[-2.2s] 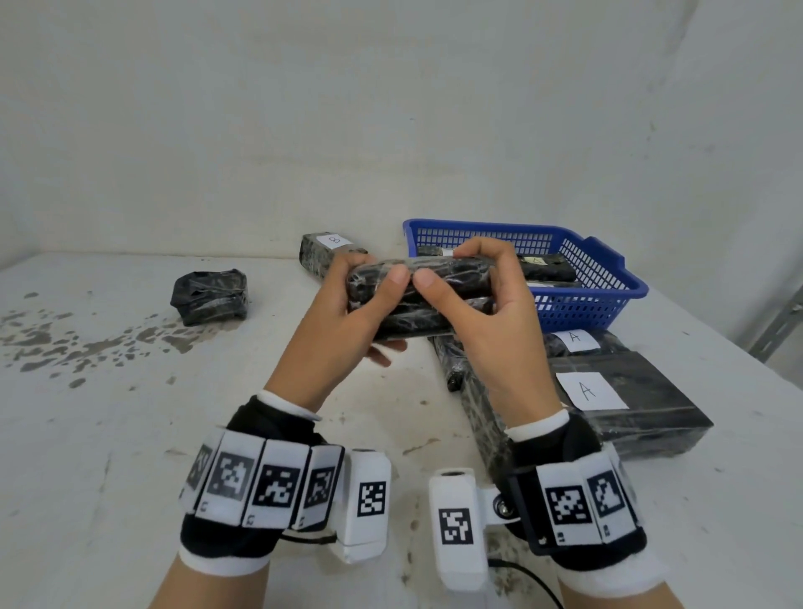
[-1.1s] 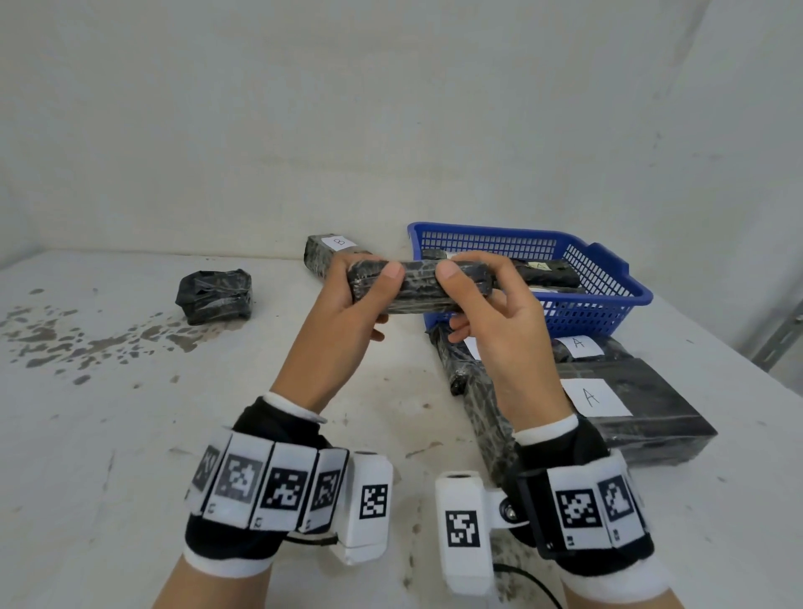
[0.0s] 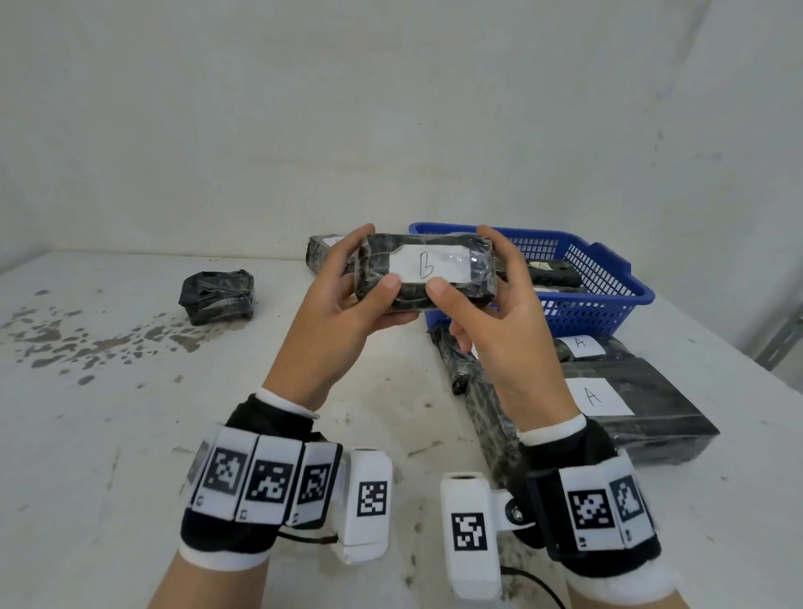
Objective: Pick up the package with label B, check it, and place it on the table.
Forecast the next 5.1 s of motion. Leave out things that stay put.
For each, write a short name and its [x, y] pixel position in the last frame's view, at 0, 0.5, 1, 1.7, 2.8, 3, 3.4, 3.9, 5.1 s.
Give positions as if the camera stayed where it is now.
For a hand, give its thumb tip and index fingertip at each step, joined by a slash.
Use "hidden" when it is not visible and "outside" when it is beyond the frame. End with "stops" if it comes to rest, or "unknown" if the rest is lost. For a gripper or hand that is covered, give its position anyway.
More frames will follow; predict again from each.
oblong black wrapped package labeled B: [427, 270] [420, 275] [421, 296] [415, 273] [413, 284] [399, 285] [415, 286] [417, 284] [421, 285]
left hand: [395, 277]/[377, 229] [378, 260]/[379, 230] [393, 262]/[392, 250] [385, 249]/[380, 242] [401, 269]/[384, 244] [409, 284]/[372, 233] [405, 264]/[404, 239] [407, 269]/[408, 259] [405, 280]/[401, 247]
right hand: [438, 279]/[478, 224] [461, 263]/[471, 231] [460, 262]/[471, 257] [465, 256]/[459, 241] [452, 263]/[440, 250] [454, 261]/[437, 244] [429, 279]/[424, 257] [430, 280]/[425, 263] [427, 286]/[424, 256]

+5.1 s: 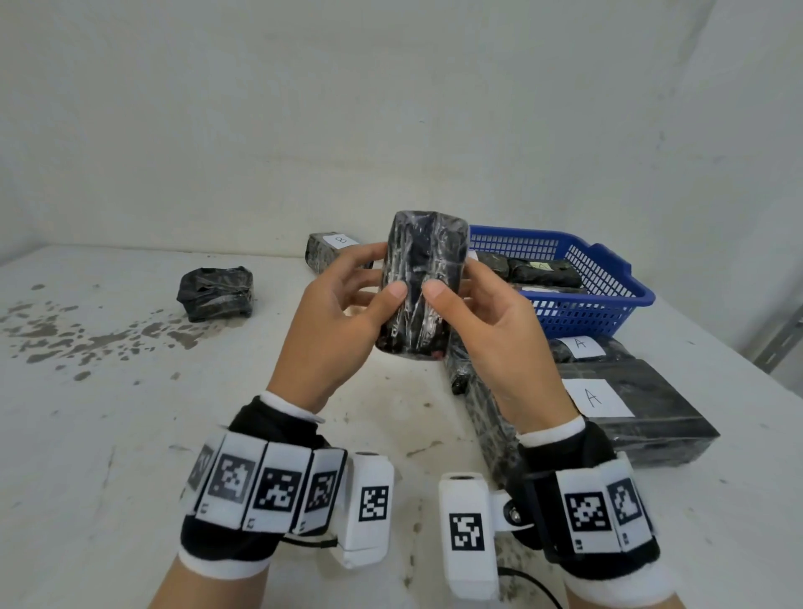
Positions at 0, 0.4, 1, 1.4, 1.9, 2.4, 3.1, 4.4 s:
oblong black wrapped package labeled B: [423, 284] [413, 300] [415, 299] [416, 283] [420, 284] [417, 277] [420, 299] [420, 284]
left hand: [406, 278]/[402, 245] [399, 266]/[393, 255] [401, 270]/[395, 248] [403, 270]/[404, 255] [401, 260]/[414, 273] [403, 280]/[400, 243] [407, 267]/[404, 249] [416, 267]/[407, 223]
right hand: [429, 284]/[426, 255] [421, 274]/[426, 251] [434, 276]/[438, 255] [432, 279]/[432, 262] [432, 286]/[438, 267] [419, 299]/[449, 238] [438, 277]/[434, 248] [464, 259]/[452, 269]

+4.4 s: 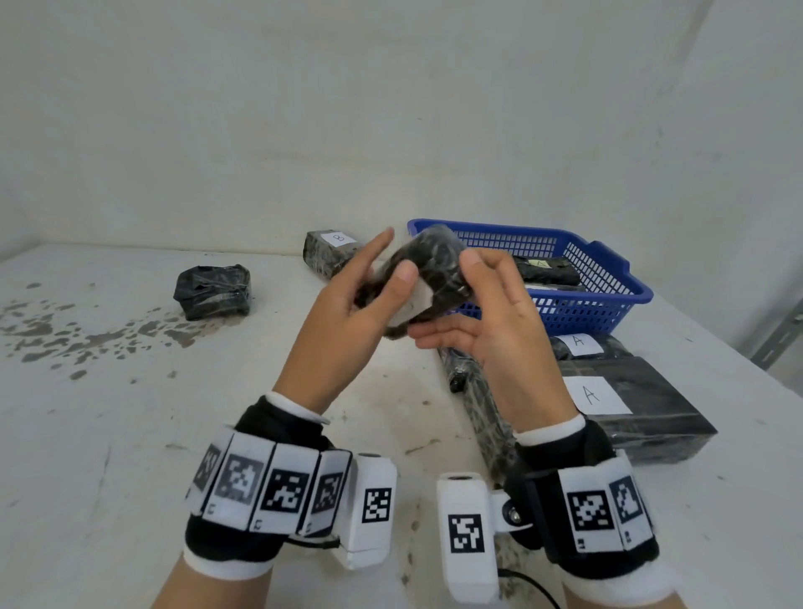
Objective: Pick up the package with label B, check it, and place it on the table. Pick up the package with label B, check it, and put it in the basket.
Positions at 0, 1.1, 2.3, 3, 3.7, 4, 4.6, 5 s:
oblong black wrapped package labeled B: [418, 281] [422, 278] [423, 362] [425, 360] hidden hidden hidden [421, 362]
squarish black wrapped package labeled B: [212, 291] [212, 291] [212, 291] [212, 291] [219, 277] [207, 279] [211, 239] [312, 229]
left hand: [414, 264]/[405, 220] [382, 261]/[369, 216] [393, 336]/[391, 330] [402, 343]/[382, 342] [231, 275]/[206, 281] [221, 316]/[193, 262] [247, 240]/[238, 253] [321, 186]/[352, 242]
right hand: [462, 256]/[450, 266] [447, 275]/[462, 240] [497, 334]/[491, 324] [491, 350]/[490, 338] [338, 306]/[340, 311] [308, 322]/[317, 314] [309, 314]/[321, 296] [379, 251]/[397, 180]

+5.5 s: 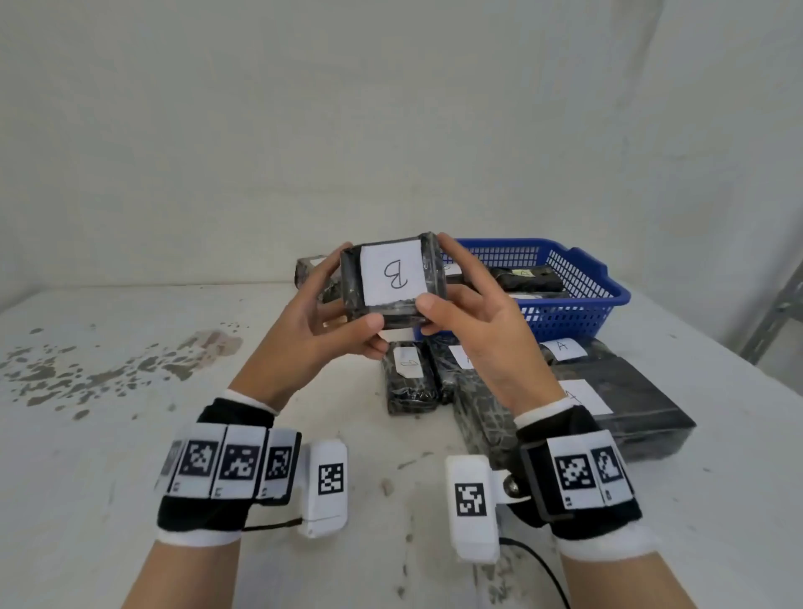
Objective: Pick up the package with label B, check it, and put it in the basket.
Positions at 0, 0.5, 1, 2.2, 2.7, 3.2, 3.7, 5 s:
squarish black wrapped package labeled B: [393, 280] [382, 300] [381, 313] [382, 298] [375, 303] [376, 313] [384, 309] [384, 305]
left hand: [385, 319]/[355, 247] [369, 314]/[353, 260] [368, 297]/[355, 270] [373, 293]/[365, 277] [370, 286]/[368, 276] [370, 289]/[358, 259] [379, 300]/[363, 258] [372, 290]/[371, 260]
right hand: [418, 301]/[436, 235] [390, 315]/[419, 245] [402, 304]/[416, 266] [406, 284]/[416, 257] [400, 297]/[406, 277] [403, 307]/[408, 293] [398, 312]/[414, 253] [409, 292]/[416, 265]

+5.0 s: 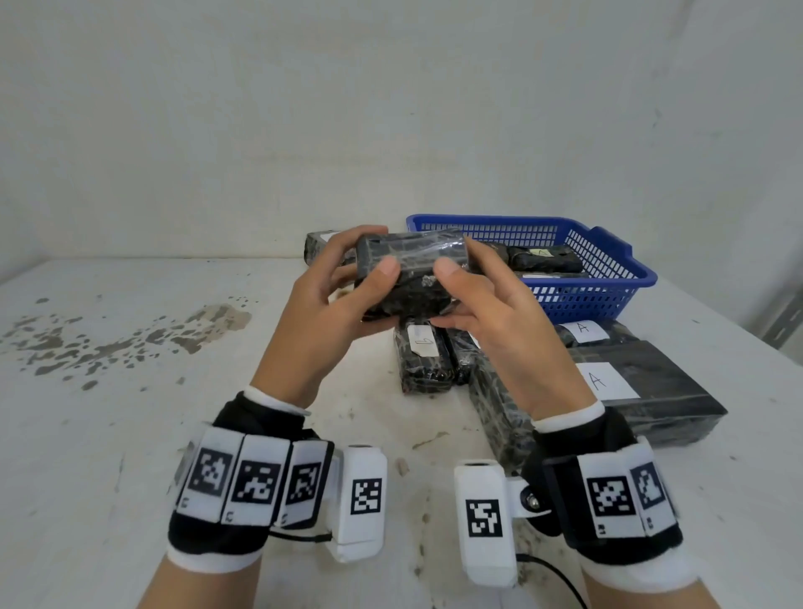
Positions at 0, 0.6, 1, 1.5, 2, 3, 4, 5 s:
squarish black wrapped package labeled B: [413, 272] [406, 287] [403, 296] [408, 278] [407, 293] [405, 278] [405, 278] [404, 294]
left hand: [396, 259]/[392, 228] [402, 268]/[400, 260] [385, 253]/[385, 239] [393, 274]/[377, 217] [384, 254]/[382, 237] [388, 257]/[391, 250] [396, 274]/[388, 233] [386, 266]/[378, 250]
right hand: [433, 263]/[438, 236] [427, 271]/[430, 264] [417, 299]/[427, 245] [419, 293]/[448, 213] [435, 272]/[433, 251] [435, 275]/[438, 250] [424, 280]/[441, 229] [434, 272]/[436, 253]

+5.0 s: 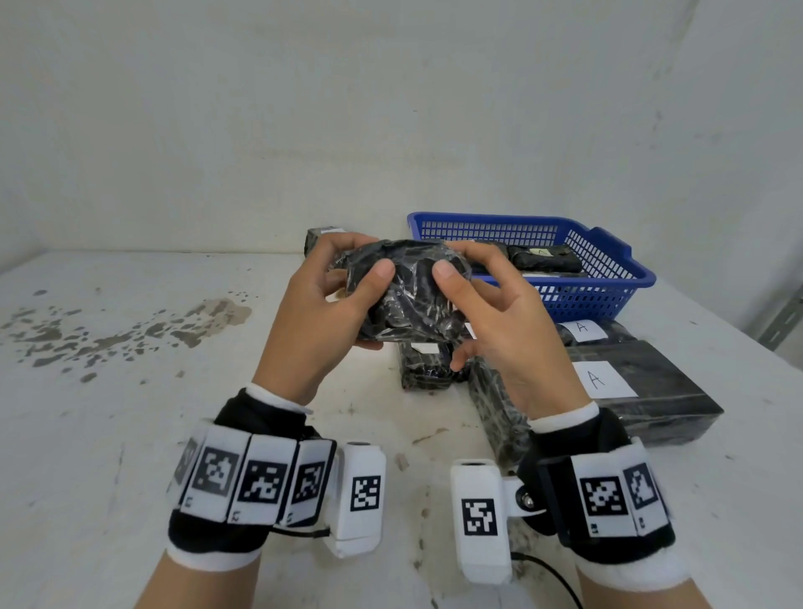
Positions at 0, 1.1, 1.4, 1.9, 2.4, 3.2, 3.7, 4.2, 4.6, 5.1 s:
squarish black wrapped package labeled B: [408, 290] [413, 274] [417, 284] [411, 276] [417, 285] [420, 288] [413, 280] stops
left hand: [390, 261]/[382, 246] [399, 263]/[384, 242] [406, 263]/[389, 249] [394, 272]/[375, 229] [400, 259]/[379, 232] [421, 281]/[407, 238] [393, 262]/[393, 246] [402, 246]/[397, 249] [398, 265]/[373, 232] [400, 271]/[384, 229]
right hand: [438, 269]/[440, 250] [423, 280]/[436, 241] [424, 276]/[435, 256] [426, 286]/[453, 220] [433, 276]/[454, 261] [441, 266]/[435, 255] [419, 280]/[431, 253] [439, 276]/[437, 270] [426, 285]/[453, 216] [428, 278]/[442, 234]

